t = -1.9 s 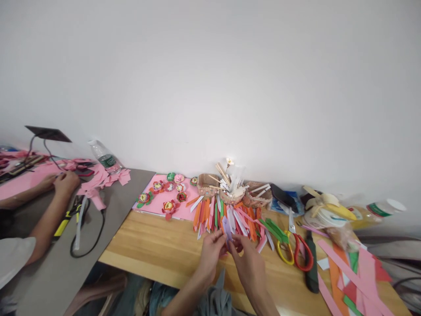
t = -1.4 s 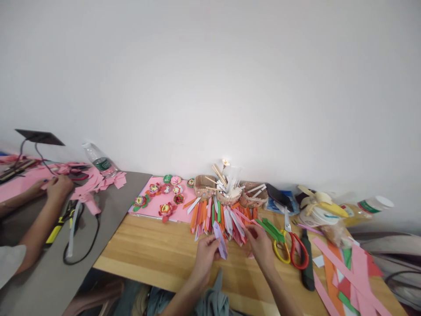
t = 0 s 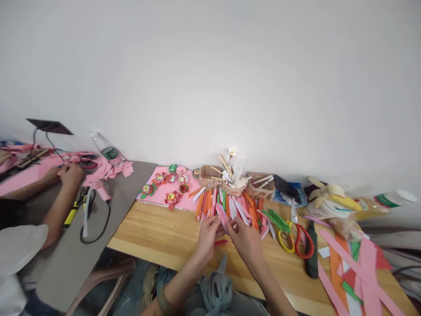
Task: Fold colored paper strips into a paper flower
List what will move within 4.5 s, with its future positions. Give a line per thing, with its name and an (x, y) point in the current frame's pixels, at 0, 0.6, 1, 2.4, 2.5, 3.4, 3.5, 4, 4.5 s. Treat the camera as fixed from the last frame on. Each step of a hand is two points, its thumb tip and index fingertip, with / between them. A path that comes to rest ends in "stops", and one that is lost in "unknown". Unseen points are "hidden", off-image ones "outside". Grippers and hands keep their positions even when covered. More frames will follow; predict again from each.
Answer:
purple and pink folded paper strip bundle: (222, 219) (222, 221) (219, 226) (208, 228) (208, 227) (226, 218) (227, 219) (227, 222) (226, 223)
left hand: (224, 217)/(226, 223) (225, 220)/(226, 222) (221, 225)/(223, 225) (210, 224)/(211, 228) (208, 220)/(211, 223) (228, 217)/(227, 218) (228, 217)/(227, 217) (229, 217)/(229, 220) (229, 217)/(230, 215)
right hand: (227, 224)/(228, 228) (231, 226)/(227, 229) (236, 227)/(232, 232) (226, 209)/(227, 204) (230, 208)/(233, 205) (232, 226)/(232, 232) (233, 226)/(232, 232) (235, 227)/(230, 223) (231, 224)/(225, 209)

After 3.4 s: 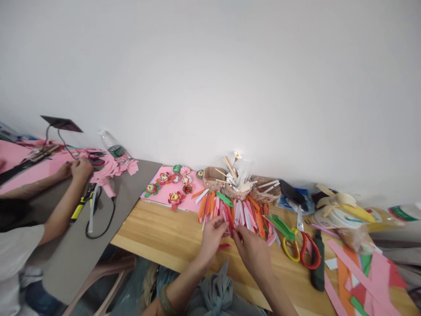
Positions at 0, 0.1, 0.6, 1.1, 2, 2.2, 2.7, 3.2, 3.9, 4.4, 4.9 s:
purple and pink folded paper strip bundle: (230, 223) (230, 223) (230, 228) (229, 230) (232, 233) (231, 235) (227, 239) (221, 258) (221, 245) (220, 243) (222, 246)
left hand: (231, 221)/(230, 222) (232, 221)/(230, 221) (233, 222)/(233, 225) (232, 222)/(234, 220) (237, 235)/(234, 233) (229, 233)/(230, 232) (221, 236)/(223, 235) (214, 259)/(219, 261) (213, 253)/(216, 249) (213, 246)/(216, 246) (207, 233)/(210, 235)
right hand: (235, 231)/(235, 237) (236, 231)/(235, 237) (238, 232)/(234, 228) (234, 229)/(229, 214) (234, 227)/(231, 222) (234, 229)/(233, 224) (234, 236)/(233, 236) (228, 254)/(226, 250) (227, 250)/(226, 245) (228, 246)/(229, 242) unknown

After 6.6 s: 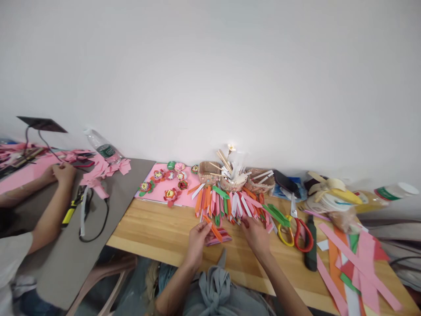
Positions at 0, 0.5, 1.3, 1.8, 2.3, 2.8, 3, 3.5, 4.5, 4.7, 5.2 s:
orange and pink folded paper strip bundle: (214, 228) (214, 230) (214, 230) (214, 231) (213, 228) (212, 225) (208, 221) (211, 223) (219, 219) (218, 221) (218, 227)
left hand: (214, 223)/(213, 226) (216, 224)/(215, 228) (215, 223)/(216, 226) (215, 224)/(215, 226) (213, 223)/(213, 225) (213, 221)/(212, 223) (208, 217)/(207, 220) (212, 218)/(211, 220) (221, 222)/(222, 223) stops
right hand: (242, 223)/(243, 218) (243, 221)/(245, 216) (248, 214)/(249, 210) (249, 213)/(252, 208) (242, 210)/(243, 205) (244, 209)/(245, 204) (245, 206)/(248, 201) (251, 202)/(253, 197) (225, 231)/(218, 226) (226, 231)/(219, 228) (258, 235)/(259, 236)

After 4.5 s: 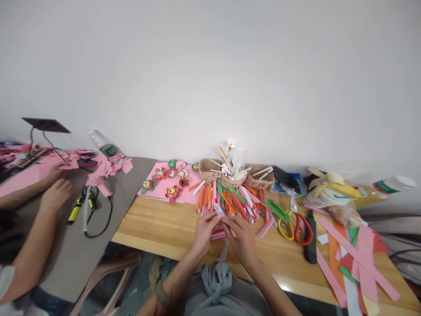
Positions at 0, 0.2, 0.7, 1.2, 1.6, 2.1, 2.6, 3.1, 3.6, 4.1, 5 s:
orange and pink folded paper strip bundle: (219, 213) (218, 215) (218, 221) (219, 221) (212, 214) (223, 218) (215, 218) (200, 216) (199, 219) (201, 221) (203, 222)
pink folded paper strip: (265, 228) (265, 228) (267, 227) (272, 220) (275, 210) (223, 216) (214, 217) (199, 215) (198, 217) (200, 220) (203, 222)
left hand: (221, 216)/(222, 217) (222, 219)/(223, 217) (220, 217)/(222, 217) (221, 218)/(222, 218) (214, 212)/(214, 212) (228, 220)/(228, 223) (216, 213)/(219, 212) (202, 212)/(204, 212) (201, 214)/(202, 213) (202, 215)/(204, 216) (203, 216)/(206, 216)
right hand: (225, 225)/(219, 221) (226, 224)/(220, 222) (258, 229)/(259, 230) (273, 227)/(271, 224) (274, 216)/(271, 214) (227, 223)/(223, 222) (226, 223)/(222, 221) (223, 238)/(219, 233) (221, 238)/(220, 232) (226, 236)/(226, 234) (230, 236)/(230, 237)

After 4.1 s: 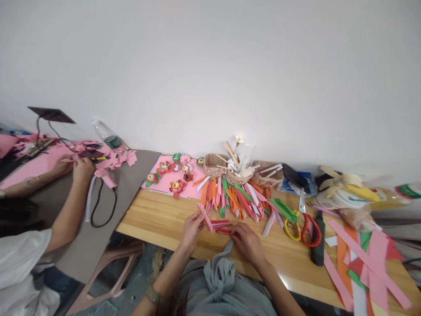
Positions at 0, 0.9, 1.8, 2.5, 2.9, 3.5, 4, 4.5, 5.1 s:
purple and pink folded paper strip bundle: (223, 230) (226, 231) (231, 237) stops
orange and pink folded paper strip bundle: (206, 218) (208, 219) (219, 216) (224, 211) (213, 207) (216, 211) (223, 211) (225, 220) (233, 228)
pink folded paper strip: (206, 218) (208, 219) (219, 216) hidden hidden hidden hidden hidden hidden
green folded paper strip: hidden hidden hidden hidden (226, 224) (256, 193) stops
left hand: (207, 212)/(209, 213) (207, 212)/(210, 213) (222, 212)/(224, 211) (228, 212)/(230, 211) (215, 203)/(217, 202) (216, 207)/(218, 207) (228, 214)/(229, 215) (230, 211)/(231, 215) (242, 220)/(243, 222)
right hand: (231, 233)/(231, 231) (234, 234)/(234, 235) (244, 210)/(243, 207) (234, 223)/(229, 218) (231, 214)/(228, 210) (248, 202)/(248, 190) (231, 222)/(222, 217) (233, 238)/(235, 213) (228, 250)/(237, 202)

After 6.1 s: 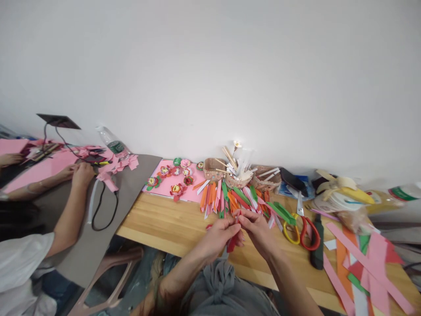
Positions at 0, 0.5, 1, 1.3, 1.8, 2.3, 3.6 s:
orange and pink folded paper strip bundle: (234, 228) (234, 229) (233, 216) (231, 218) (216, 220) (212, 228) (231, 219)
left hand: (244, 223)/(242, 236) (238, 223)/(240, 239) (232, 218)/(238, 223) (232, 218)/(234, 230) (218, 215)/(217, 212) unknown
right hand: (238, 215)/(231, 216) (238, 211)/(241, 218) (237, 211)/(234, 212) (233, 212)/(231, 218) (225, 219)/(224, 218) (221, 228)/(219, 221) (237, 227)/(228, 220)

